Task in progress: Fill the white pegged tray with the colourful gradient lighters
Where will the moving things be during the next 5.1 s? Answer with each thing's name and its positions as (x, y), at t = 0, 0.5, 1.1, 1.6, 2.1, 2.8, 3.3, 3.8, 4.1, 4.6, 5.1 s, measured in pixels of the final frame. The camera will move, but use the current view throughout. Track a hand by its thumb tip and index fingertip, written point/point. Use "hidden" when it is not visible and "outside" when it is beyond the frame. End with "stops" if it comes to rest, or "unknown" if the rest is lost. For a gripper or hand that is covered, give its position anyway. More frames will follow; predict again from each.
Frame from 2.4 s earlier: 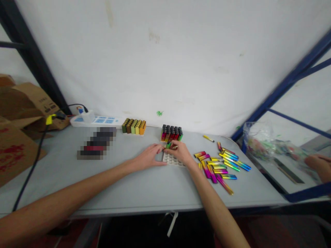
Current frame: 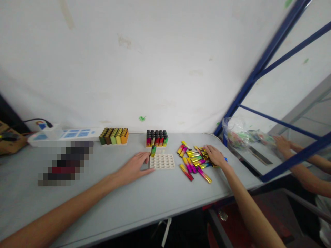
magenta-gold gradient lighter: hidden hidden (200, 172) (185, 165) (159, 142) (160, 148) (159, 151) stops
right hand: (206, 150)/(204, 147) (205, 154)/(204, 149) (200, 175)/(200, 167) (188, 166)/(187, 163) (160, 145)/(161, 142) (159, 149)/(159, 146) (157, 156)/(158, 154) (180, 139)/(178, 139) (173, 149)/(177, 143) (171, 150)/(176, 145) (172, 146)/(172, 139)

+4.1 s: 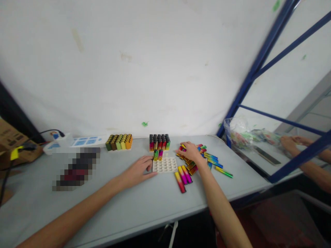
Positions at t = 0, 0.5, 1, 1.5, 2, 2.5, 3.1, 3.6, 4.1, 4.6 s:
red-gold gradient lighter: (183, 148) (181, 149) (178, 146) (170, 151) (166, 153) stops
green-gold gradient lighter: hidden hidden hidden hidden hidden hidden (191, 147) (175, 147) (173, 154) (171, 152)
right hand: (176, 151)/(180, 146) (174, 153)/(179, 148) (175, 149)/(175, 142) (169, 151)/(172, 147) (162, 157)/(163, 150) (162, 160)/(161, 149) (191, 148)/(188, 147) (176, 147)/(175, 143) (171, 157)/(170, 155) (169, 154)/(170, 151)

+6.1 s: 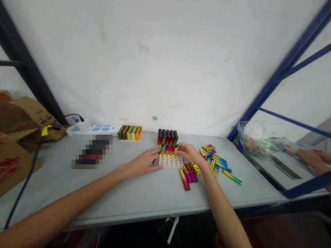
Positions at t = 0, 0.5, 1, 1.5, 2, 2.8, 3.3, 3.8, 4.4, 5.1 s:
blue-gold gradient lighter: hidden hidden hidden hidden hidden hidden (196, 146) (188, 139) (184, 149) (182, 150)
right hand: (175, 153)/(175, 151) (184, 150)/(182, 147) (197, 146)/(200, 146) (198, 143)/(200, 141) (222, 160)/(227, 161) unknown

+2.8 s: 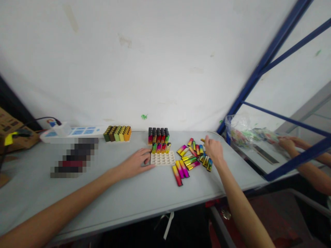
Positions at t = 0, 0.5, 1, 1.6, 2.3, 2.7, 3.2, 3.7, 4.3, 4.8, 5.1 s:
blue-gold gradient lighter: hidden (187, 143) (179, 137) (175, 147) (174, 148) stops
blue-gold gradient lighter: hidden hidden hidden hidden hidden hidden (191, 151) (190, 142) (168, 144) (159, 146) (157, 149)

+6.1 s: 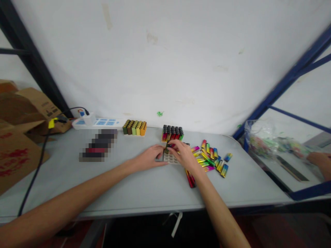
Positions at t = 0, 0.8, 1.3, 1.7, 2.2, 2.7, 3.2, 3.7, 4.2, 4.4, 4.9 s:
green-gold gradient lighter: hidden hidden (207, 157) (204, 144) (182, 146) (176, 145) (174, 146) stops
right hand: (169, 149)/(167, 145) (197, 138)/(195, 139) (207, 157)/(206, 156) (197, 144)/(198, 137) (176, 148)/(175, 145) (172, 145)/(171, 143) (172, 145)/(169, 143) (174, 146)/(171, 143) (177, 143)/(174, 138) (193, 139)/(191, 138) (187, 144)/(189, 147)

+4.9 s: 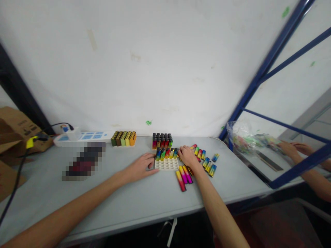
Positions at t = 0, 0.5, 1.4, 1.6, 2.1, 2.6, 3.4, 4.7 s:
pink-gold gradient lighter: (182, 152) (186, 143) (173, 149) (170, 153) (167, 154) stops
gold gradient lighter: hidden (185, 158) (185, 158) (185, 158) (185, 158) (185, 158) (186, 149) (174, 153)
right hand: (177, 149)/(179, 153) (190, 137)/(187, 143) (170, 151)/(171, 149) (169, 154)/(170, 149) (170, 154)/(168, 149) (178, 147)/(178, 147) (188, 147)/(187, 146) (170, 157)/(173, 151)

